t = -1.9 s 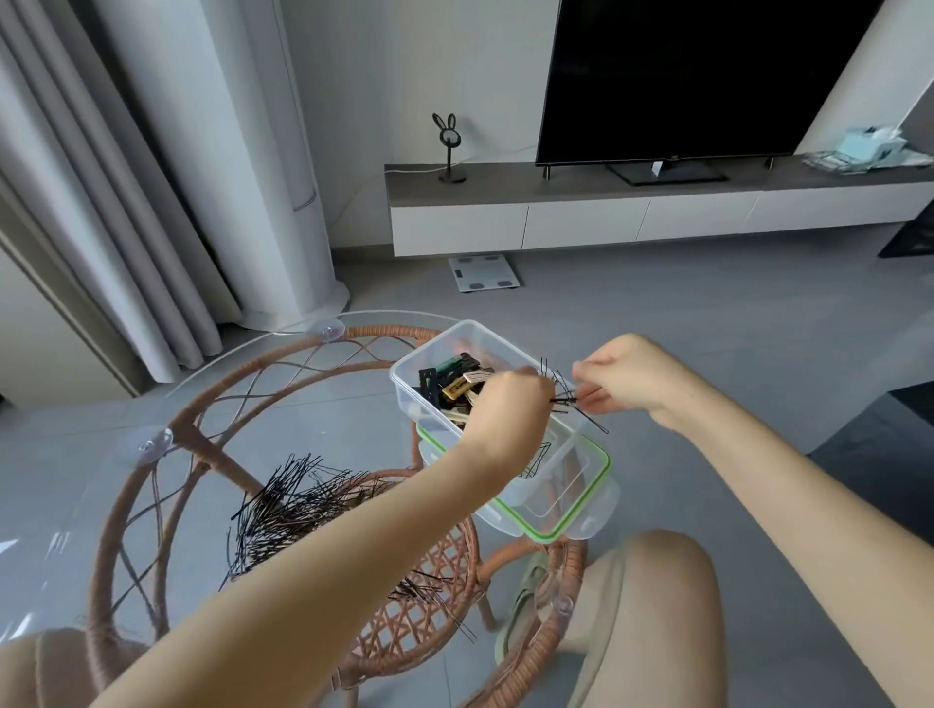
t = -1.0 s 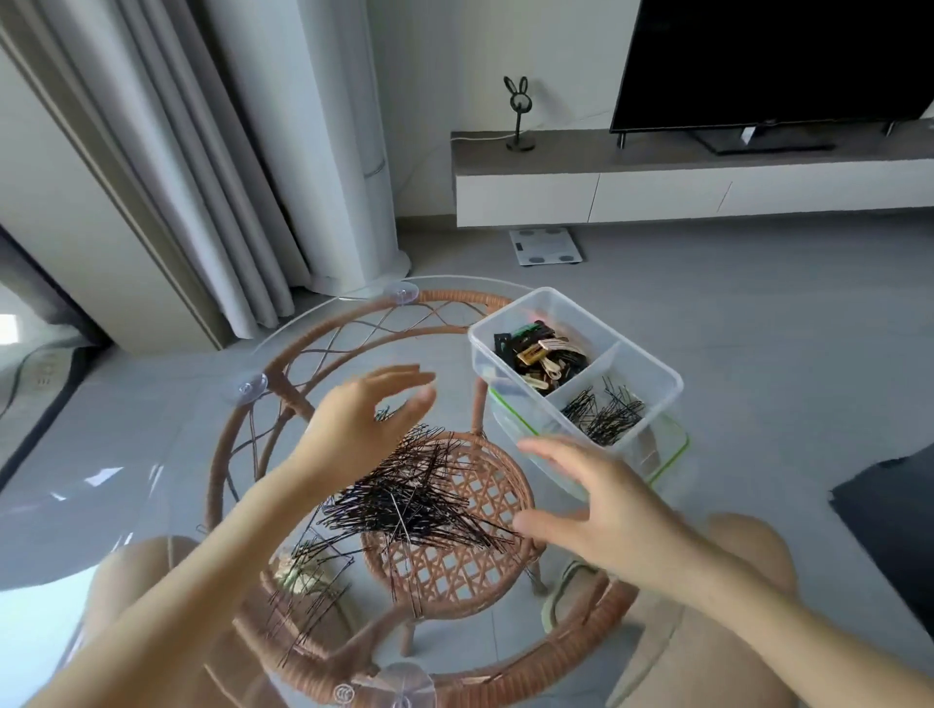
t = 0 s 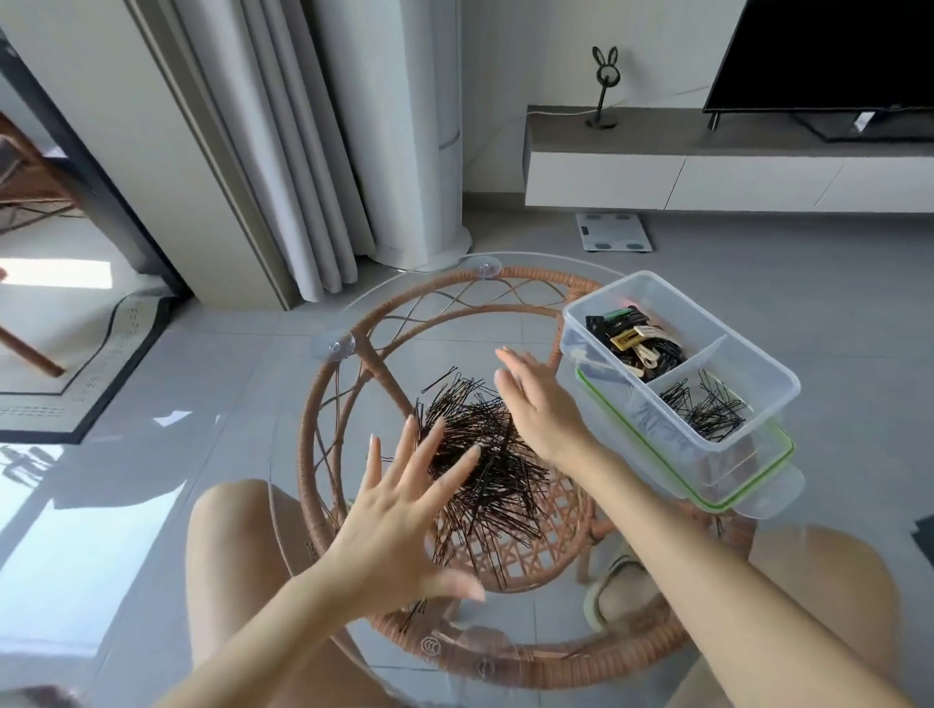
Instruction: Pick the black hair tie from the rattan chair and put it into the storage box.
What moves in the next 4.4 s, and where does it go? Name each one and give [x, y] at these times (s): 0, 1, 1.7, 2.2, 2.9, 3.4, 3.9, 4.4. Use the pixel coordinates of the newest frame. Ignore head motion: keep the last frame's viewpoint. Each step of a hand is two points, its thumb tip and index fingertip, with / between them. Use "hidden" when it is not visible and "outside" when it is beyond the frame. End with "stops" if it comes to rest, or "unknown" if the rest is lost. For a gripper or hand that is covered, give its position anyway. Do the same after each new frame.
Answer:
bunch of black hairpins: [479, 460] [479, 469] [482, 463] [494, 466] stops
left hand: [492, 584]/[478, 438] [458, 528]/[448, 404] [460, 456]/[464, 443] [458, 456]/[468, 442] [481, 398]/[488, 390] [597, 370]/[610, 362] [722, 376]/[723, 363] [713, 404]/[714, 390]
right hand: [497, 366]/[496, 349] [491, 546]/[529, 419] [513, 479]/[512, 473] [546, 432]/[542, 434] [687, 363]/[688, 354] [726, 401]/[718, 398] [737, 391]/[730, 388] [789, 382]/[735, 361]

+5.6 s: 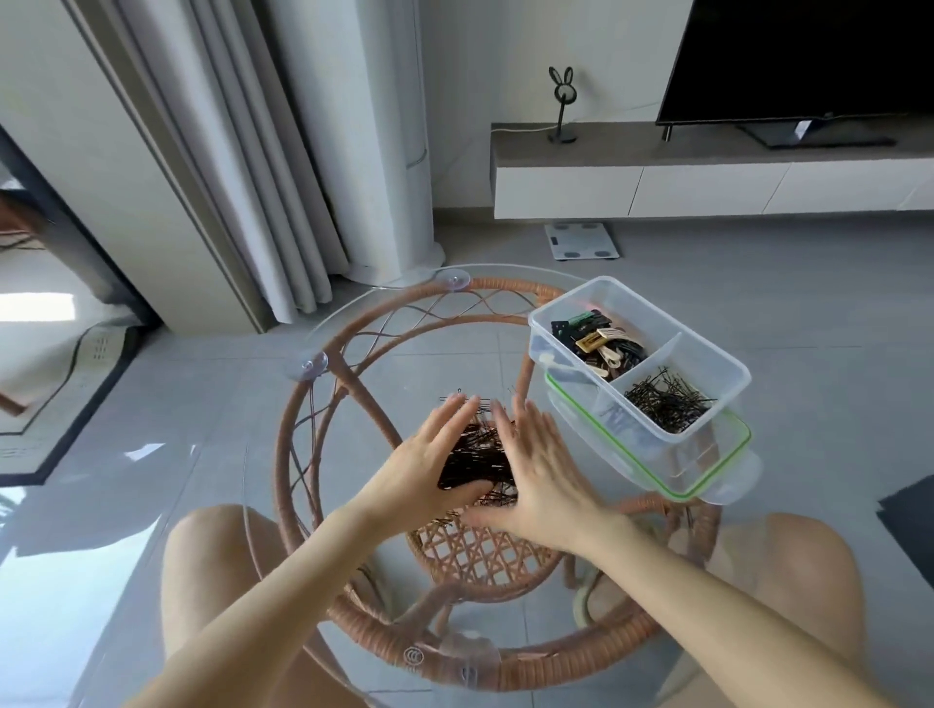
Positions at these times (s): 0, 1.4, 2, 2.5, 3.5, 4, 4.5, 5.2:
bunch of black hairpins: [476, 455] [468, 462] [466, 462] [473, 471] [473, 471] [473, 471] [473, 471] [451, 464]
left hand: [492, 483]/[478, 391] [446, 480]/[438, 457] [425, 446]/[422, 436] [456, 419]/[450, 410] [671, 369]/[650, 376] [669, 346]/[654, 365] [557, 317]/[549, 328] [425, 420]/[429, 404]
right hand: [458, 511]/[496, 394] [495, 475]/[496, 458] [526, 437]/[520, 420] [663, 356]/[653, 347] [722, 365]/[701, 356] [717, 359]/[700, 354] [628, 413]/[614, 399] [464, 429]/[465, 410]

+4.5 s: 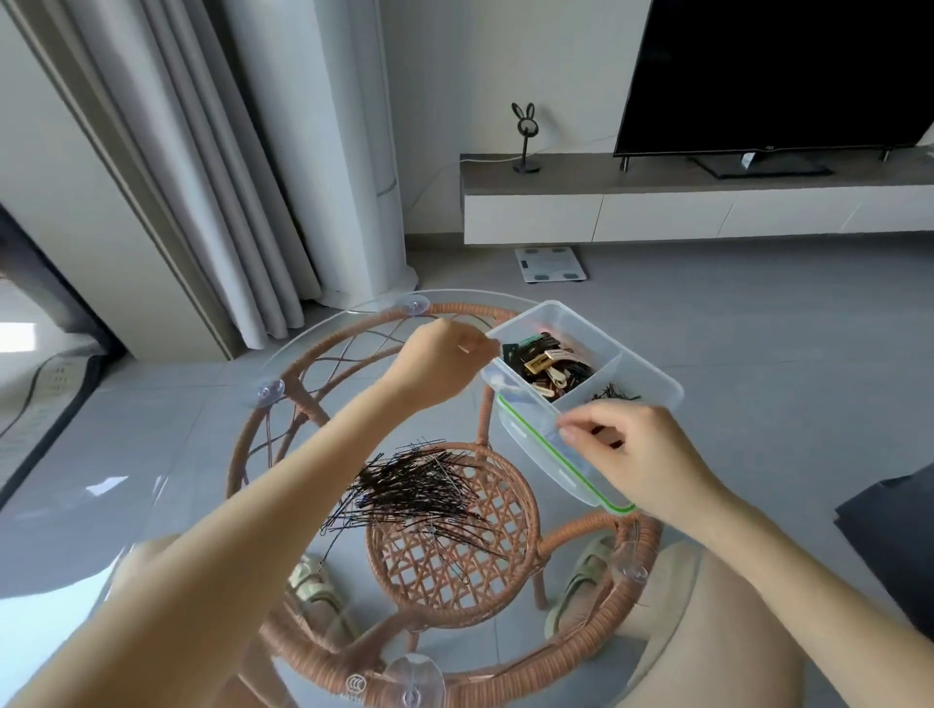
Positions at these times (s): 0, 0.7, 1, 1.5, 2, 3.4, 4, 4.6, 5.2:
bunch of black hairpins: [412, 489] [403, 487] [411, 504] [411, 502] [414, 497] [421, 486] [421, 486] [421, 486] [415, 470]
left hand: [497, 341]/[493, 351] [375, 444]/[382, 428] [388, 449]/[407, 439] [399, 544]/[396, 448] [388, 501]/[391, 490] [415, 453]/[414, 442] [603, 392]/[602, 396] [511, 350]/[505, 370] [389, 446]/[395, 433]
right hand: [562, 431]/[551, 418] [412, 451]/[418, 433] [421, 471]/[408, 447] [422, 537]/[427, 463] [450, 490]/[461, 494] [607, 403]/[586, 379] [674, 394]/[664, 394] [590, 437]/[576, 423] [421, 467]/[427, 434]

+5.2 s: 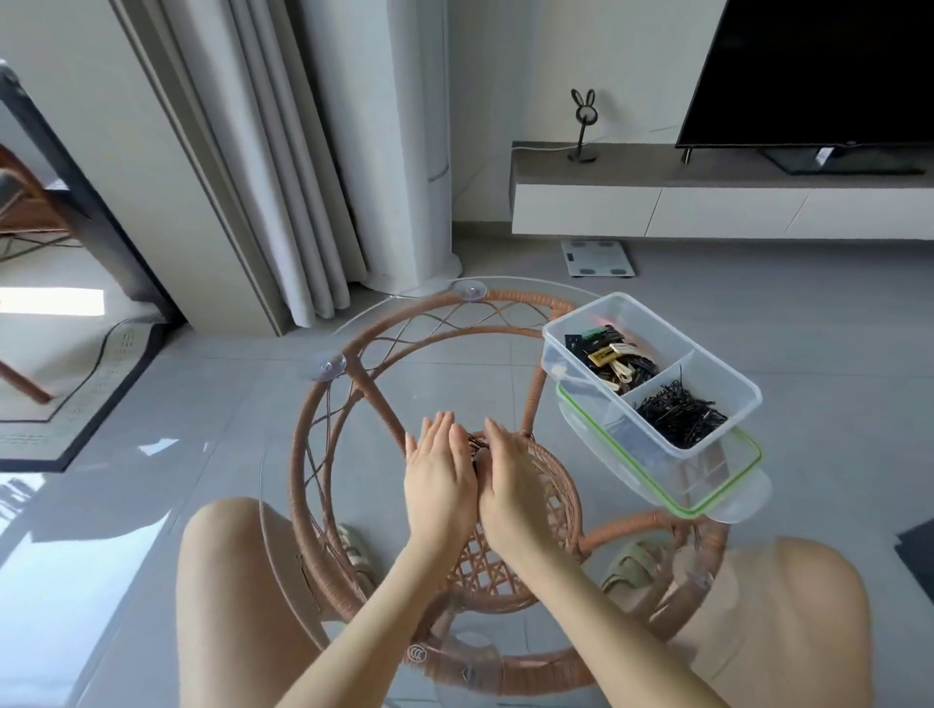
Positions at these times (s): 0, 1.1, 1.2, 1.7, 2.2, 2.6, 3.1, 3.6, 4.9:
bunch of black hairpins: [477, 453] [463, 484] [467, 485] [473, 474] [473, 494] [473, 494] [473, 494] [473, 494] [486, 506]
left hand: [451, 427]/[454, 415] [467, 498]/[459, 471] [463, 490]/[457, 467] [455, 467]/[447, 460] [459, 449]/[450, 449] [509, 431]/[496, 429] [687, 383]/[663, 396] [677, 389]/[668, 396] [460, 506]/[458, 450]
right hand: [481, 450]/[486, 418] [487, 486]/[489, 482] [494, 484]/[500, 483] [522, 449]/[535, 470] [676, 366]/[668, 369] [669, 414]/[657, 410] [747, 366]/[714, 361] [687, 417]/[693, 429] [494, 466]/[481, 464]

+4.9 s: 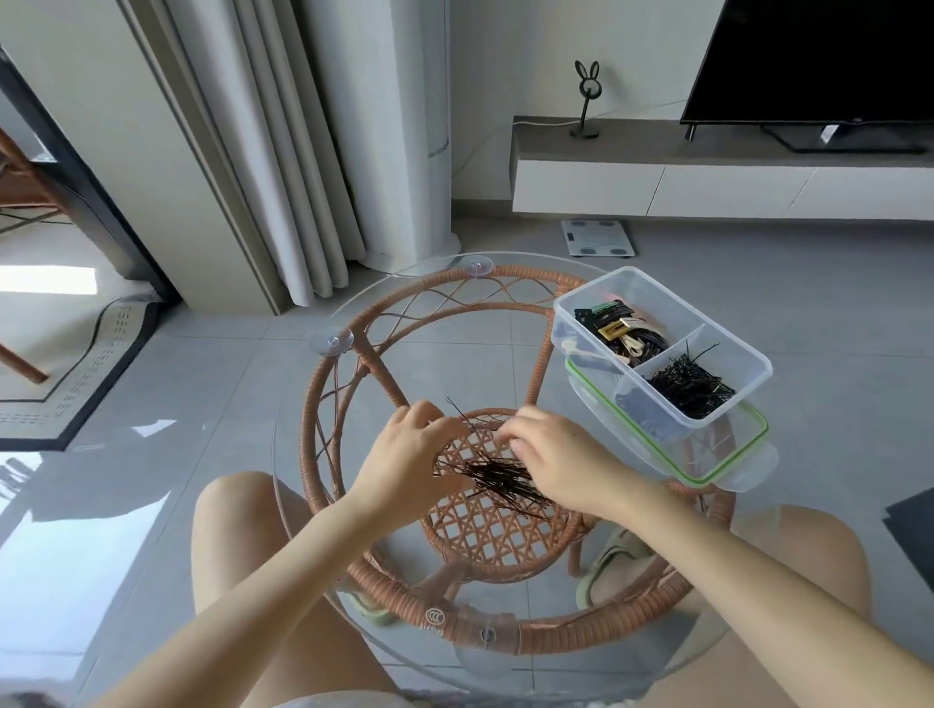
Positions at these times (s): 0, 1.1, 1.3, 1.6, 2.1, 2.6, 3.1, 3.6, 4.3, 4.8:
bunch of black hairpins: [498, 477] [470, 475] [490, 464] [508, 485] [540, 493] [554, 495] [527, 417] [785, 288] [723, 380] [723, 380]
left hand: [474, 476]/[470, 423] [464, 491]/[462, 445] [484, 498]/[474, 438] [530, 500]/[523, 431] [537, 497]/[543, 465] [523, 484]/[531, 475] [500, 436]/[505, 428] [709, 334]/[710, 347] [663, 349]/[664, 356] [484, 526]/[471, 448]
right hand: [508, 437]/[494, 436] [486, 464]/[485, 452] [503, 442]/[501, 427] [599, 377]/[594, 365] [678, 394]/[667, 386] [658, 369]/[648, 370] [614, 450]/[607, 450] [740, 351]/[739, 358] [731, 348]/[711, 353] [500, 507]/[528, 448]

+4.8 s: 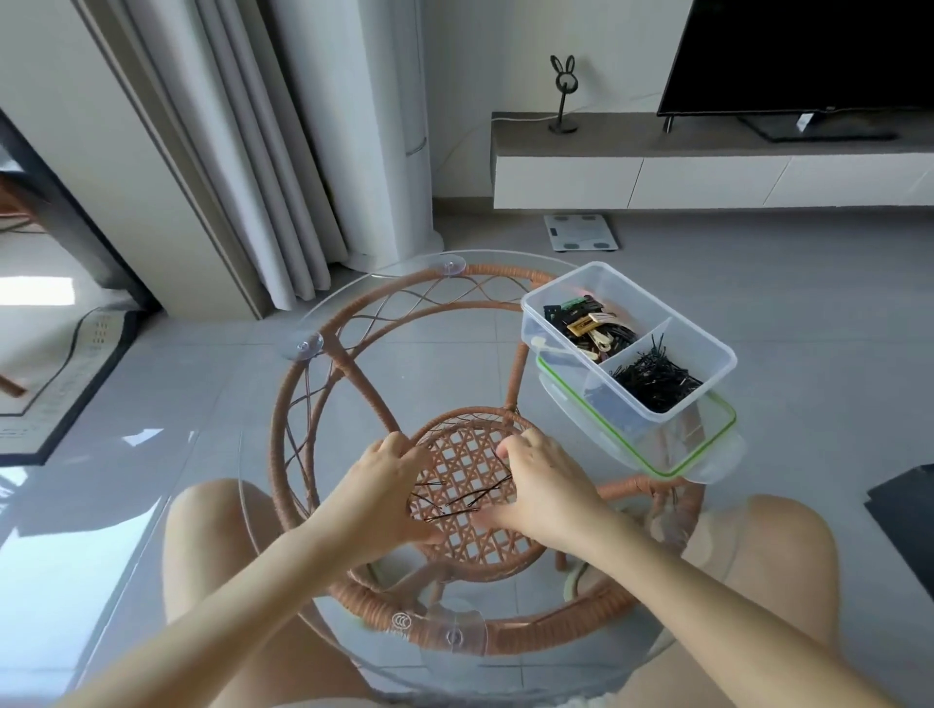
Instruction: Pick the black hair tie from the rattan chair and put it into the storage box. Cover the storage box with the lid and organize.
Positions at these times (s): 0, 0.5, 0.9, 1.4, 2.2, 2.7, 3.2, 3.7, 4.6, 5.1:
clear plastic storage box: [626, 346] [626, 346] [626, 346] [626, 346] [535, 357] [445, 420] [481, 429] stops
clear lid with green rim: [641, 418] [641, 418] [641, 418] [641, 418] [641, 418] [635, 390] [576, 280] [489, 409] [478, 408] [478, 407]
left hand: [452, 529]/[440, 451] [425, 491]/[443, 475] [441, 480]/[448, 470] [639, 343]/[641, 356] [415, 308]/[432, 315] [339, 417]/[347, 407] [349, 321]/[365, 375] [371, 402]/[362, 414] [368, 400]/[368, 410] [366, 382]/[352, 389]
right hand: [468, 509]/[498, 448] [487, 490]/[470, 474] [532, 461]/[519, 466] [667, 368]/[665, 377] [614, 388]/[642, 317] [579, 438]/[602, 404] [681, 202]/[652, 215] [511, 325]/[508, 331] [569, 387]/[578, 344] [570, 380]/[592, 346]

